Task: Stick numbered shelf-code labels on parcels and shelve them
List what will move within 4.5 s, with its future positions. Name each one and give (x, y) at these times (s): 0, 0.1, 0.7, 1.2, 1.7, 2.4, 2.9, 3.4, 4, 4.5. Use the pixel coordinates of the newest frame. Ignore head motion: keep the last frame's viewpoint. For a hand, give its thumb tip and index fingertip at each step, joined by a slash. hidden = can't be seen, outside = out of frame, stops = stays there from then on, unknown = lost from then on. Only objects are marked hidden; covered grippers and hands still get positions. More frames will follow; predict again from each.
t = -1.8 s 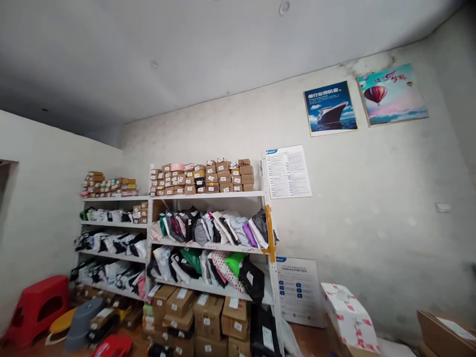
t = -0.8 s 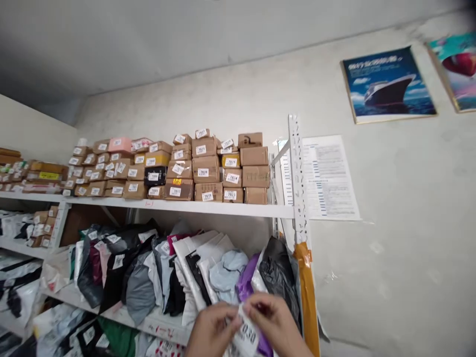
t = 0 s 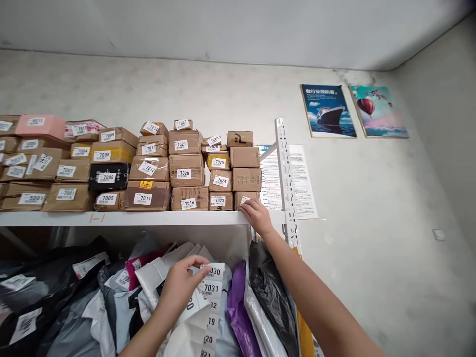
long strip of numbered labels: (207, 312) (207, 302) (234, 296) (253, 260) (237, 246) (228, 258) (247, 253) (246, 236) (244, 225) (235, 220)
white label 7030: (213, 271) (214, 262) (235, 243) (238, 199) (239, 189) (246, 179) (247, 181) hidden hidden hidden
white label 7031: (210, 290) (211, 276) (236, 260) (242, 210) (240, 201) (235, 202) (245, 193) (245, 183) (243, 156) (245, 160)
white label 7032: (211, 305) (212, 291) (237, 277) (248, 222) (240, 215) (235, 217) (245, 204) (246, 195) (245, 174) (238, 175)
white label 7019: hidden hidden (240, 293) (254, 236) (240, 229) (234, 231) (242, 218) (248, 207) (245, 185) (238, 187)
white label 7020: hidden hidden hidden (255, 244) hidden hidden hidden hidden (246, 196) (238, 199)
white label 7021: hidden hidden hidden (257, 252) hidden hidden hidden hidden (248, 208) hidden
white label 7022: hidden hidden hidden (258, 260) hidden hidden hidden hidden (249, 221) hidden
white label 7023: hidden hidden hidden (258, 272) hidden hidden hidden hidden (250, 234) hidden
left hand: (210, 265)/(209, 267) (211, 257)/(209, 260) (237, 241)/(235, 245) (242, 212)/(235, 227) (239, 204)/(239, 204) (229, 204)/(234, 208) (245, 191)/(241, 200) (249, 184)/(243, 185) (243, 175)/(241, 181) (238, 177)/(239, 181)
right hand: (240, 208)/(238, 209) (239, 213)/(237, 212) (237, 238)/(239, 238) (243, 179)/(243, 181) (238, 188)/(242, 188) (240, 184)/(244, 178) (242, 192)/(248, 191) (245, 182)/(249, 179) (247, 153)/(246, 153) (238, 172)/(240, 173)

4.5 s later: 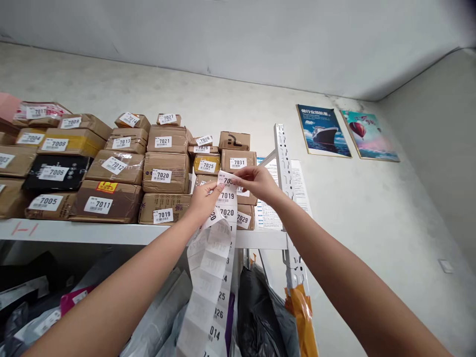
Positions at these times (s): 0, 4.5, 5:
long strip of numbered labels: (219, 243) outside outside
white label 7019: (227, 197) outside (83, 320)
white label 7020: (226, 213) outside (64, 345)
left hand: (228, 184)/(228, 189) (86, 326)/(95, 312) (86, 317)/(86, 316)
right hand: (228, 178)/(230, 179) outside unknown

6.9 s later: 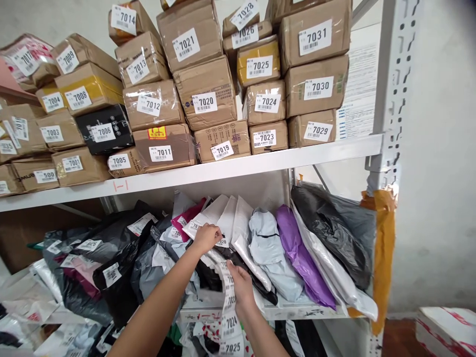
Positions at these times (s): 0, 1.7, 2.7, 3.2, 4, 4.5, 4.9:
long strip of numbered labels: (230, 312) (245, 323) (254, 300) (281, 301) (312, 319) (277, 304) (258, 302)
white label 7021: (225, 267) (234, 250) (240, 248) stops
white label 7022: (228, 282) (237, 287) (259, 267) (283, 278) (309, 296) (268, 246) (254, 240)
white label 7023: (230, 300) (242, 307) (257, 277) (282, 289) (312, 315) (271, 260) (254, 252)
white label 7024: (231, 324) (248, 329) (255, 287) (281, 301) (276, 287) (273, 278) (255, 267)
white label 7025: (231, 348) hidden (254, 296) (280, 312) (277, 302) (276, 296) (256, 282)
white label 7026: hidden hidden (252, 305) hidden hidden (278, 312) (256, 296)
left hand: (221, 237)/(221, 236) (240, 247)/(236, 248) (230, 257)/(236, 253) (271, 244)/(273, 249) (258, 241)/(264, 241) (259, 234)/(257, 238) (259, 238)/(256, 238)
right hand: (229, 261)/(231, 276) (241, 281)/(253, 300) (261, 273)/(263, 277) (285, 282)/(280, 281) (317, 300)/(310, 300) (275, 250)/(269, 251) (261, 242)/(257, 251)

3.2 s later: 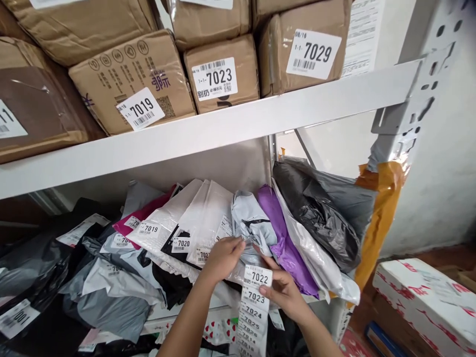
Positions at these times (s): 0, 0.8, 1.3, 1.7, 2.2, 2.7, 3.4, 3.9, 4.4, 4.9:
long strip of numbered labels: (253, 312) (288, 339) (246, 323) (226, 314) (227, 317) (275, 350) (265, 327) (258, 315) (260, 318) (288, 324)
white label 7022: (258, 277) (286, 302) (240, 244) (226, 235) (226, 238) (223, 220) (227, 239) stops
white label 7023: (255, 297) (288, 334) (241, 264) (224, 252) (226, 254) (261, 289) (273, 255) (271, 242) (269, 241) (267, 244)
white label 7024: (253, 313) (246, 298) (243, 288) (224, 270) (244, 291) (269, 318) (269, 272) (270, 259) (270, 257) (287, 273)
white label 7025: (251, 328) (247, 318) (245, 312) (225, 289) (226, 291) (272, 341) (267, 290) (267, 275) (269, 273) (289, 295)
white label 7026: hidden hidden (246, 334) (225, 307) (226, 316) (243, 311) (265, 305) (263, 290) (265, 288) (289, 315)
left hand: (245, 239)/(248, 241) (229, 236)/(237, 234) (231, 228)/(228, 233) (230, 233)/(228, 233) (226, 231)/(230, 232) (239, 227)/(239, 218) (268, 244)/(275, 244) (273, 241)/(278, 237) (273, 237)/(276, 236) (272, 235)/(275, 235)
right hand: (258, 287)/(253, 284) (295, 315)/(287, 309) (245, 253)/(240, 250) (231, 239)/(228, 248) (223, 264)/(225, 256) (270, 306)/(268, 317) (277, 257)/(273, 251) (274, 241)/(274, 236) (277, 246)/(276, 242) (282, 281)/(275, 283)

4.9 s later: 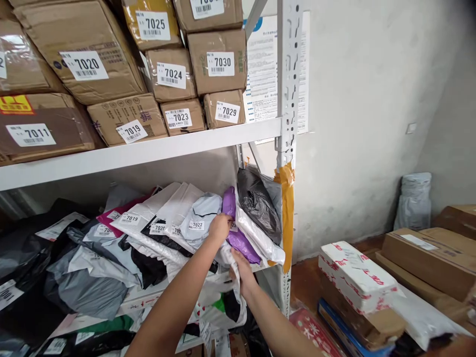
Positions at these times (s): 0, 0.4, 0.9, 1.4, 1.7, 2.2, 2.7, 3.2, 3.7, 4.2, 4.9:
long strip of numbered labels: (234, 278) (246, 280) (236, 271) (237, 262) (233, 252) (241, 257) (258, 269) (241, 262) (242, 258) (252, 272) (265, 259)
white label 7023: (227, 228) (233, 219) hidden hidden hidden hidden hidden hidden hidden hidden hidden
white label 7024: (236, 244) (244, 251) (239, 235) (242, 228) (238, 233) (239, 223) (243, 224) hidden hidden hidden hidden
white label 7025: (236, 257) (246, 266) (240, 249) (245, 239) (247, 241) (251, 244) (255, 247) (245, 229) (245, 230) (239, 219) (250, 220)
white label 7026: (234, 270) (247, 282) (238, 262) hidden hidden hidden (258, 265) (245, 246) (244, 247) (247, 251) (261, 208)
left hand: (230, 221)/(234, 221) (235, 221)/(241, 211) (260, 208)/(246, 213) (250, 210)/(259, 218) (240, 222)/(244, 220) (240, 219)/(242, 219) (238, 220)/(247, 226) (245, 220)/(244, 221) (244, 217)/(243, 219) (239, 218)/(236, 205) (254, 192)/(253, 204)
right hand: (232, 249)/(230, 254) (251, 255)/(256, 263) (244, 237)/(240, 236) (247, 228)/(243, 229) (242, 226)/(245, 224) (245, 230)/(243, 229) (257, 251)/(253, 250) (246, 221)/(245, 230) (249, 220)/(250, 233) (256, 244)/(262, 262) (265, 208)/(260, 209)

